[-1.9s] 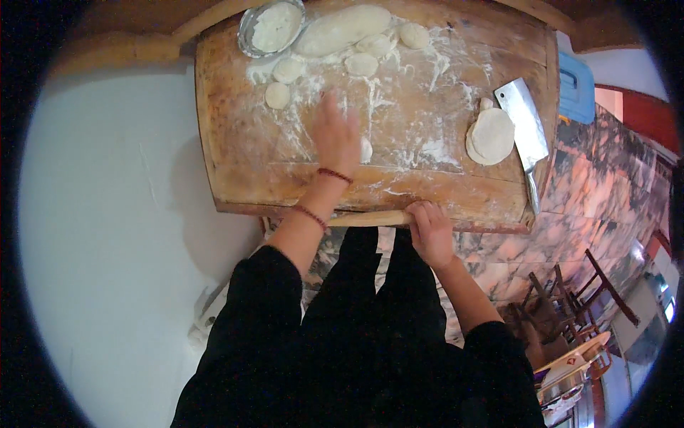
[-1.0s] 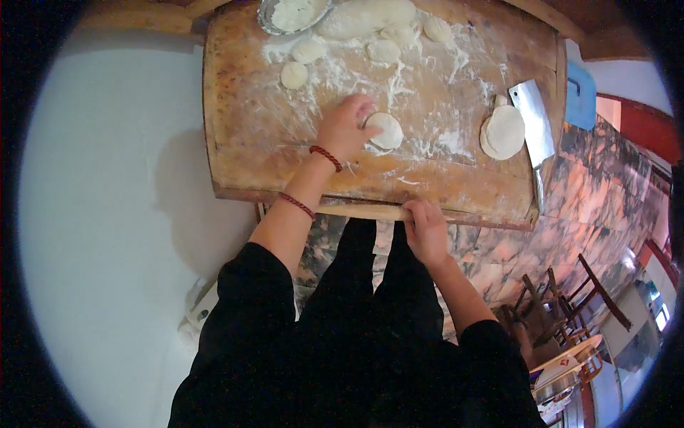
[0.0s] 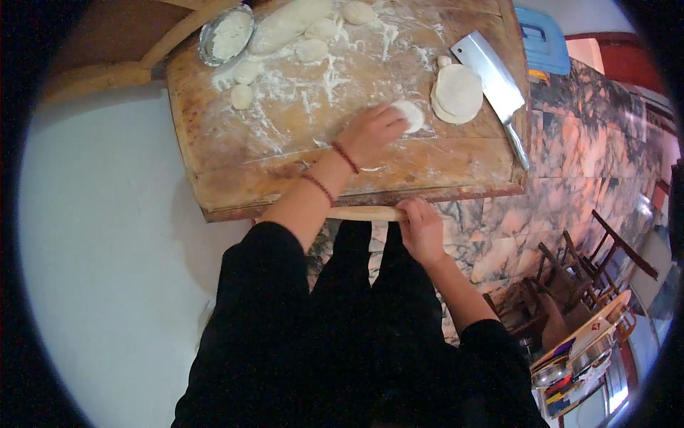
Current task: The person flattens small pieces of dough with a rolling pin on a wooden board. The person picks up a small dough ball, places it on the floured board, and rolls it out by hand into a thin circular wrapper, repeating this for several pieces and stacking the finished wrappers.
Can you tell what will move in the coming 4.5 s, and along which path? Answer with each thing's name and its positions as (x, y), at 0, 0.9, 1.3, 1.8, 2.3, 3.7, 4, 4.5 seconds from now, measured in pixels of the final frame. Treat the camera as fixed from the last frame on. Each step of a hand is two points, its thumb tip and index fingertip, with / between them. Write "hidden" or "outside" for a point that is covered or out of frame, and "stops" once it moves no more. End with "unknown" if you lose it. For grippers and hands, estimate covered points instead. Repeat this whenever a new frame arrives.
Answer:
wooden rolling pin: (372, 213) (330, 152) (325, 140) (331, 121) (333, 147) (344, 148) (358, 171) (354, 204)
small round piece of dough: (406, 117) (331, 145) (325, 138) (326, 126) (327, 134) (333, 125) (337, 127) (396, 132)
left hand: (389, 131)/(403, 125) (298, 147)/(272, 126) (301, 146)/(270, 128) (294, 130)/(261, 119) (301, 152)/(271, 138) (318, 161)/(289, 140) (323, 129)/(305, 110) (391, 122)/(387, 114)
right hand: (405, 220)/(401, 207) (358, 130)/(355, 92) (364, 121)/(359, 85) (366, 104)/(363, 70) (369, 128)/(365, 89) (397, 134)/(390, 101) (390, 169)/(378, 152) (392, 203)/(386, 188)

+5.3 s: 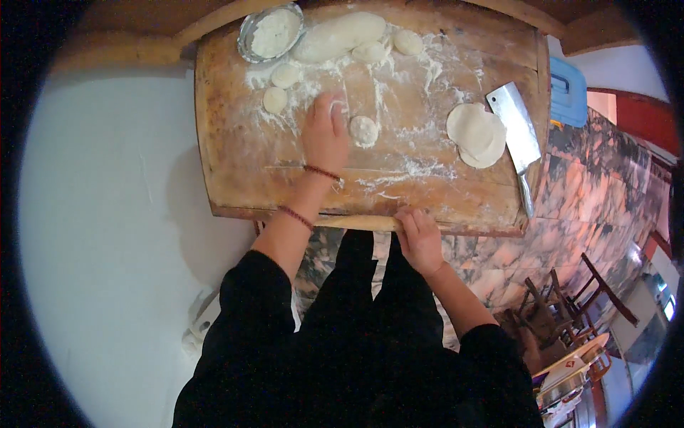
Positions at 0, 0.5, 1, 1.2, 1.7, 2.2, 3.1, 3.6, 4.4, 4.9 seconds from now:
wooden rolling pin: (366, 223) (371, 213) (352, 226) (349, 229) (353, 227) (357, 196) (351, 162) (344, 119) (362, 141) (375, 175)
small round piece of dough: (363, 131) (363, 131) (363, 131) (371, 134) (379, 150) (352, 152) (350, 150) (349, 135) (353, 133) (357, 141)
left hand: (346, 116)/(344, 93) (413, 119)/(387, 79) (352, 92)/(351, 82) (372, 128)/(365, 108) (379, 164)/(378, 154) (325, 161)/(317, 140) (312, 154)/(282, 138) (304, 122)/(269, 113) (321, 140)/(284, 125) (346, 175)/(316, 149)
right hand: (403, 229)/(399, 216) (402, 222)/(400, 209) (394, 233)/(390, 219) (388, 236)/(384, 224) (387, 234)/(384, 223) (401, 205)/(393, 187) (387, 131)/(399, 94) (388, 109)/(396, 73) (406, 122)/(413, 86) (420, 167)/(415, 140)

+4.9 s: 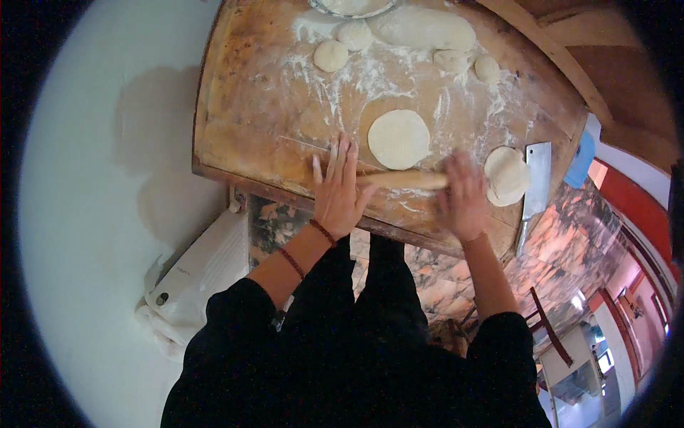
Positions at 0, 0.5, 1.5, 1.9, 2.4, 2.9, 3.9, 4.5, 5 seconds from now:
wooden rolling pin: (403, 180) (384, 218) (383, 221) (381, 238) (388, 240) (380, 247) (381, 245) (393, 172) (384, 135)
small round piece of dough: (399, 139) (393, 150) (302, 87) stops
small round piece of dough: (330, 56) (330, 56) (393, 151) (428, 187) (423, 183) (418, 178) (454, 199) (396, 155) (397, 139)
left hand: (372, 169)/(351, 131) (379, 141)/(372, 130) (388, 148)/(384, 128) (424, 191)/(434, 160) (455, 192)/(462, 147) (435, 138)/(438, 123) (433, 195)/(445, 192) (350, 165)/(349, 136) (344, 130)/(327, 100)
right hand: (445, 184)/(453, 158) (421, 224)/(422, 210) (415, 233)/(420, 221) (413, 248)/(416, 238) (413, 252)/(418, 241) (410, 259)/(416, 249) (412, 258)/(417, 249) (431, 186)/(434, 159) (425, 130)/(441, 95)

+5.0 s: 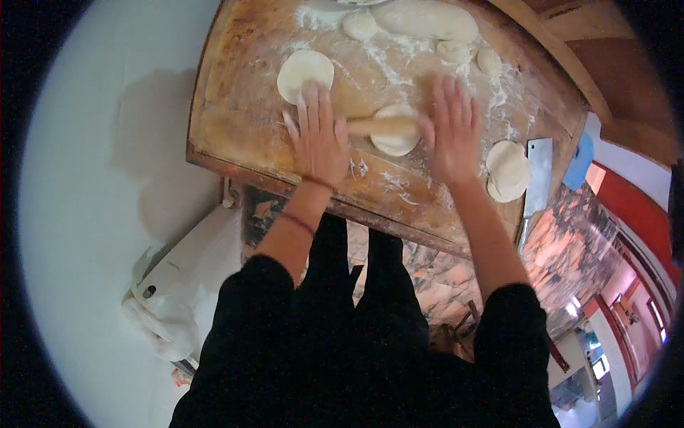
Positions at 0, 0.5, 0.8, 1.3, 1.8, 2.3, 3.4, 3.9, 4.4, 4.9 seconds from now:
wooden rolling pin: (383, 126) (405, 106) (404, 102) (407, 105) (402, 152) (408, 135) (403, 190) (377, 200) (381, 211) (380, 199)
small round piece of dough: (395, 129) (401, 119) (403, 116) (399, 111) (397, 126) (399, 127) (410, 134) (320, 72) (301, 68) (301, 68)
small round piece of dough: (359, 25) (359, 25) (359, 25) (359, 25) (359, 25) (359, 25) (359, 25) (359, 25) (397, 121) (399, 123)
left hand: (342, 121)/(326, 90) (360, 102)/(340, 67) (362, 108)/(341, 70) (360, 104)/(343, 65) (362, 155)/(356, 116) (368, 132)/(352, 92) (394, 130)/(382, 107) (318, 55)/(310, 36) (389, 103)/(388, 81) (436, 133)/(436, 79)
right hand: (423, 123)/(440, 87) (446, 116)/(472, 86) (445, 104)/(470, 72) (446, 122)/(471, 91) (450, 160)/(459, 134) (447, 146)/(470, 113) (434, 198)/(437, 180) (419, 213)/(422, 201) (418, 228)/(422, 214) (415, 219)/(420, 203)

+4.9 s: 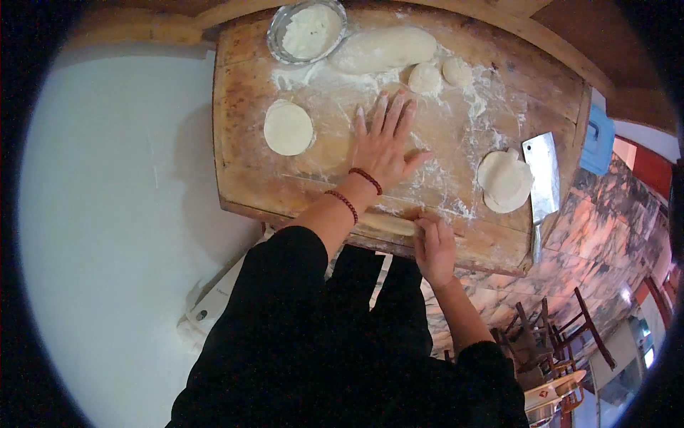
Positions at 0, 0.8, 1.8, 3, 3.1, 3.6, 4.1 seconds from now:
wooden rolling pin: (385, 224) (375, 232) (385, 206) (374, 187) (375, 159) (387, 209) (372, 168)
small round piece of dough: (382, 154) (387, 154) (372, 189) (374, 187) (376, 175) (377, 184) (376, 173)
left hand: (427, 153)/(412, 101) (378, 168)/(380, 136) (348, 194)/(345, 174) (349, 191)/(317, 167) (348, 168)/(311, 146) (363, 208)/(328, 179) (345, 174)/(309, 156)
right hand: (422, 237)/(422, 222) (412, 250)/(414, 236) (422, 214)/(417, 194) (410, 182)/(411, 147) (412, 159)/(413, 126) (424, 194)/(427, 161) (410, 160)/(402, 125)

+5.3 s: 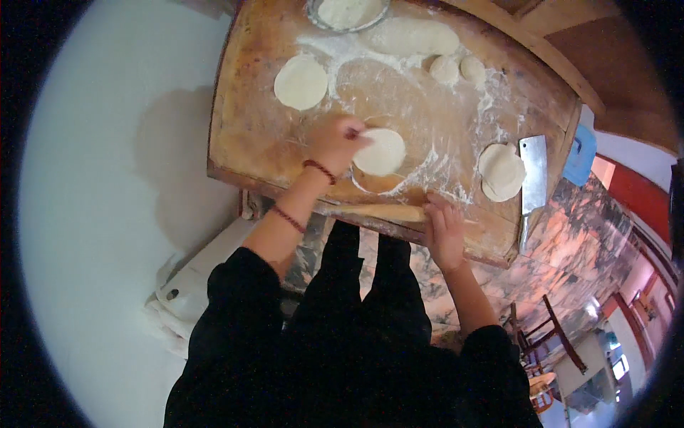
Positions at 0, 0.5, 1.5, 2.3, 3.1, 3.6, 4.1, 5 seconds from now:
wooden rolling pin: (393, 213) (385, 219) (379, 221) (367, 233) (381, 165) (387, 144) (399, 169) (393, 160)
small round piece of dough: (379, 152) (325, 86) stops
small round piece of dough: (445, 70) (434, 70) (415, 149) (386, 184) (386, 159) (388, 158) (394, 157) (396, 158)
left hand: (368, 143)/(361, 134) (429, 105)/(442, 82) (434, 137)/(433, 104) (366, 191)/(374, 190) (351, 161)/(344, 128) (357, 153)/(332, 119) (374, 175)/(349, 136) (368, 177)/(348, 140)
right hand: (428, 219)/(427, 205) (419, 234)/(421, 220) (412, 237)/(416, 223) (402, 248)/(404, 236) (416, 178)/(415, 149) (426, 137)/(438, 103) (441, 151)/(454, 119) (438, 151)/(445, 118)

